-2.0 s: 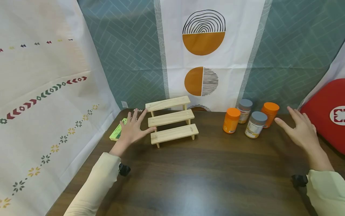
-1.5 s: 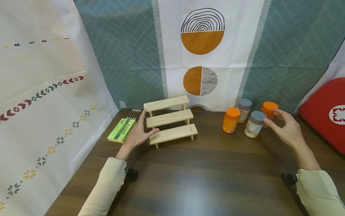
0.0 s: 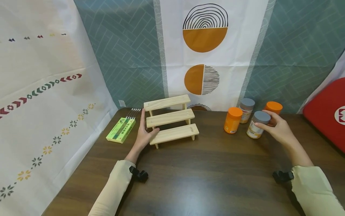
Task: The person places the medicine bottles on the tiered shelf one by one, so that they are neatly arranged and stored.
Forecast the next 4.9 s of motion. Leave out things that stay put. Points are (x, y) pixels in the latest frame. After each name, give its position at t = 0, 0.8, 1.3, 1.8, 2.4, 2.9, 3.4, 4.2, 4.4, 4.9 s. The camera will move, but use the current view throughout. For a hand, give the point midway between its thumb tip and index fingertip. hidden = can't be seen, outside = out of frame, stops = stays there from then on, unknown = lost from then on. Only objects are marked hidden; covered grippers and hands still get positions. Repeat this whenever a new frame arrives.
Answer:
gray-capped medicine bottle: (258, 125) (259, 125) (259, 124) (258, 124) (258, 123) (262, 118) (263, 109) (229, 96) (212, 96) (176, 90)
right hand: (259, 117) (259, 117) (259, 116) (257, 115) (257, 114) (262, 111) (265, 101) (231, 88) (213, 86) (175, 81)

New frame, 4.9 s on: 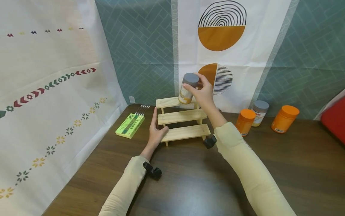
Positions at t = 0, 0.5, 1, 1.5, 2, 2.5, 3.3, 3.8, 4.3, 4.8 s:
gray-capped medicine bottle: (188, 88) (170, 91) (166, 91) stops
right hand: (187, 79) (167, 81) (163, 81) (163, 81) (170, 86) (177, 96) (204, 102) (218, 94) (239, 87) (269, 86)

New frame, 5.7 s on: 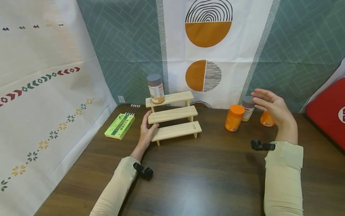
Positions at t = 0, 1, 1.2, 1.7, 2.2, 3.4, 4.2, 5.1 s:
orange medicine bottle: (234, 118) (234, 118) (234, 118) (235, 118) (234, 118) (214, 113) (196, 88) (180, 86)
right hand: (254, 95) (235, 106) (235, 107) (234, 111) (233, 111) (213, 105) (196, 79) (178, 76)

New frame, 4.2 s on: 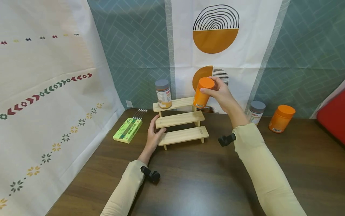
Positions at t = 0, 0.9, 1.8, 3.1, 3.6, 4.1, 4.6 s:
orange medicine bottle: (203, 93) (187, 91) stops
right hand: (203, 84) (185, 81) (185, 81) (195, 79) (207, 83) (216, 92) (225, 93)

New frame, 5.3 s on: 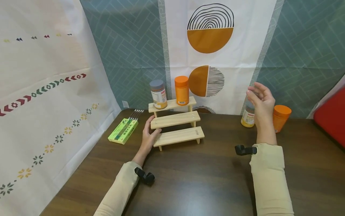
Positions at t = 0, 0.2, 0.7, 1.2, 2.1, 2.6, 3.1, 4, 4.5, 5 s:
orange medicine bottle: (280, 119) (280, 119) (280, 119) (280, 119) (277, 119) (277, 120) (277, 120) (283, 114) (288, 103) (278, 94)
right hand: (250, 87) (264, 86) (289, 91) (294, 96) (283, 106) (280, 107) (279, 108) (285, 102) (292, 90) (282, 82)

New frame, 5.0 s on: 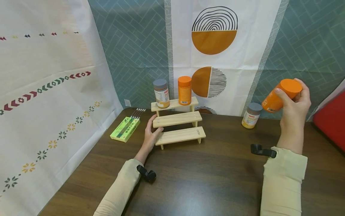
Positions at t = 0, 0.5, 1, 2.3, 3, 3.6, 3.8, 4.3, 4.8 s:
orange medicine bottle: (281, 95) (267, 94) (261, 93) (250, 93) (232, 96) (203, 103) (194, 105) (175, 109) (168, 109)
right hand: (284, 84) (269, 81) (263, 81) (250, 81) (230, 85) (201, 92) (191, 95) (171, 99) (164, 101)

